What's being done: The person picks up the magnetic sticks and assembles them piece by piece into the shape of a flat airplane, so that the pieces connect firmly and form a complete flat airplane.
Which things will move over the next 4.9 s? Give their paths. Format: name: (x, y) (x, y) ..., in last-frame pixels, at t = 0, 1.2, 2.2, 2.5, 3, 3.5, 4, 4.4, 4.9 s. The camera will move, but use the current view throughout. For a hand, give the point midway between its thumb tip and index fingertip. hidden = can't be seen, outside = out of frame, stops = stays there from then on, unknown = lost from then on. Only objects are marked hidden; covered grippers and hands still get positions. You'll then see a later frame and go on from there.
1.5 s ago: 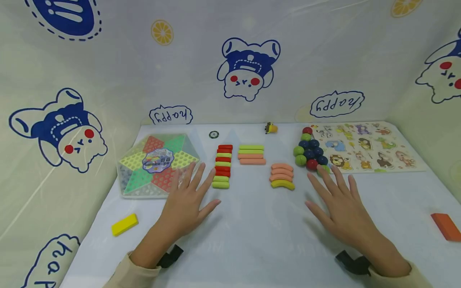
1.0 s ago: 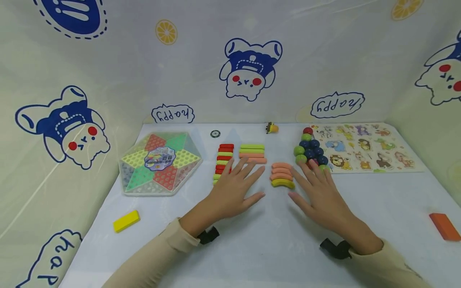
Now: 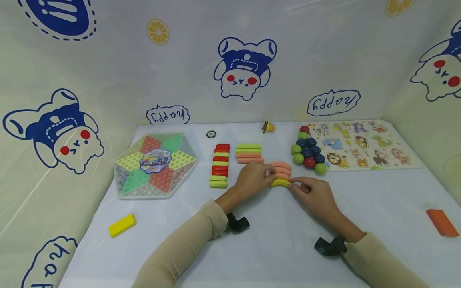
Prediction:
yellow curved magnetic stick: (282, 182) (266, 205) (252, 206) (248, 207) (241, 209) (222, 204) (216, 202) stops
pink curved magnetic stick: (279, 176) (245, 206) (240, 230) (241, 233) (235, 237) (218, 231) (210, 228) stops
short light green magnetic stick: (218, 185) (218, 185) (218, 185) (218, 185) (218, 185) (218, 185) (219, 185) (219, 186) (233, 192)
left hand: (276, 176) (241, 205) (240, 211) (246, 209) (244, 210) (224, 206) (218, 202) stops
right hand: (289, 185) (272, 206) (255, 207) (253, 206) (255, 205) (237, 192) (223, 190) (225, 188) (238, 195)

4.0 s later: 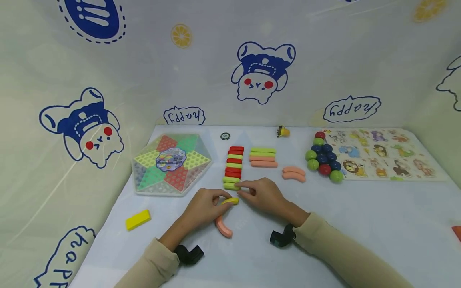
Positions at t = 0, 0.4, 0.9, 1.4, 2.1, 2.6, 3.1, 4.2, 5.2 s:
yellow curved magnetic stick: (228, 202) (229, 202) (229, 202) (235, 202) (242, 202) (247, 207) (244, 202) (242, 204) (241, 200)
pink curved magnetic stick: (222, 228) (222, 228) (222, 228) (226, 228) (236, 229) (238, 234) (240, 230) (240, 233) (237, 228)
short light green magnetic stick: (232, 186) (232, 187) (245, 194) (266, 204) (261, 202) (260, 206) (263, 205) (260, 204) (258, 200)
left hand: (231, 203) (231, 204) (230, 204) (238, 204) (245, 204) (250, 209) (247, 206) (250, 206) (249, 202)
right hand: (236, 192) (238, 189) (250, 197) (267, 207) (263, 205) (263, 208) (261, 207) (265, 205) (336, 177)

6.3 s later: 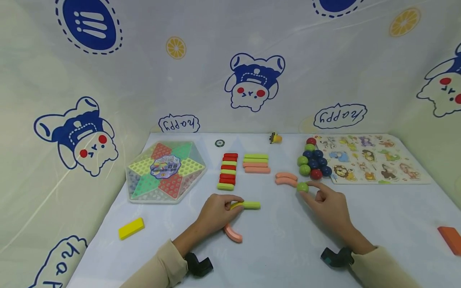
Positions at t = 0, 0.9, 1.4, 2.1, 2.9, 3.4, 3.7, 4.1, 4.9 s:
yellow curved magnetic stick: (234, 206) (234, 205) (230, 206) (218, 209) (212, 208) stops
pink curved magnetic stick: (231, 234) (231, 233) (224, 234) (213, 239) (204, 238) stops
short light green magnetic stick: (251, 206) (252, 204) (247, 206) (235, 208) (228, 209) stops
green magnetic ball: (303, 188) (267, 203) (261, 206) (249, 208) (242, 209) stops
short light green magnetic stick: (225, 186) (225, 186) (225, 186) (225, 186) (225, 186) (235, 199) (235, 199) (238, 195) (251, 199)
left hand: (243, 207) (242, 206) (238, 207) (226, 210) (220, 210) stops
right hand: (303, 190) (266, 206) (262, 209) (251, 190) (229, 189) (247, 193) (242, 196) (243, 195) (253, 194)

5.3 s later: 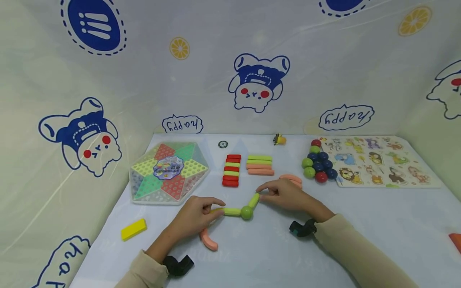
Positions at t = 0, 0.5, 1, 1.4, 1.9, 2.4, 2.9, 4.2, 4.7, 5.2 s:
red magnetic ball: (321, 177) (321, 177) (321, 177) (321, 177) (321, 177) (321, 176) (321, 176) (252, 184) stops
left hand: (224, 212) (245, 212) (245, 215) (246, 213) (246, 213) (245, 213) (245, 213) (246, 213) (246, 213) (240, 214)
right hand: (257, 197) (256, 196) (247, 194) (248, 195) (282, 183) (323, 178) (321, 179) (250, 184) stops

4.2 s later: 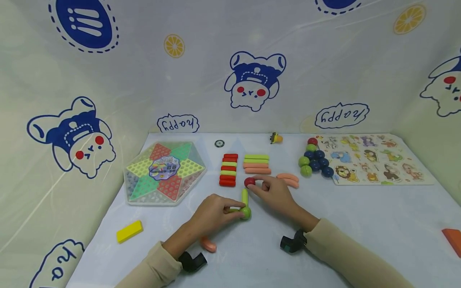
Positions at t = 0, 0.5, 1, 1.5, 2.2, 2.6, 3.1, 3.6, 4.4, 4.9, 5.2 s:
pink curved magnetic stick: (290, 182) (290, 182) (290, 182) (290, 182) (286, 181) (287, 181) (286, 182) (268, 183) (263, 182) stops
left hand: (244, 213) (244, 213) (238, 214) (240, 215) (246, 198) (248, 213) (247, 217) (247, 217) (242, 185) (249, 185) (250, 186)
right hand: (248, 184) (246, 186) (247, 186) (247, 187) (284, 182) (289, 182) (288, 183) (268, 184) (263, 183) (263, 182) (268, 181)

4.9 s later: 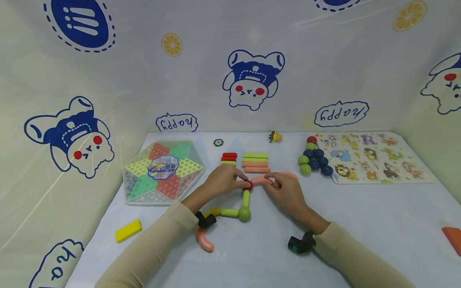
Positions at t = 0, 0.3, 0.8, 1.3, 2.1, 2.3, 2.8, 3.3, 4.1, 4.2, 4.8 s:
dark blue magnetic ball: (326, 170) (326, 170) (324, 171) (328, 170) (303, 174) (285, 184) (275, 187) (273, 184) stops
left hand: (248, 185) (248, 185) (251, 185) (258, 185) (258, 185) (257, 185) (254, 182) (247, 215) (242, 184) stops
right hand: (262, 181) (267, 181) (312, 168) (328, 168) (302, 174) (284, 185) (273, 188) (271, 186) (269, 175) (269, 171) (266, 171)

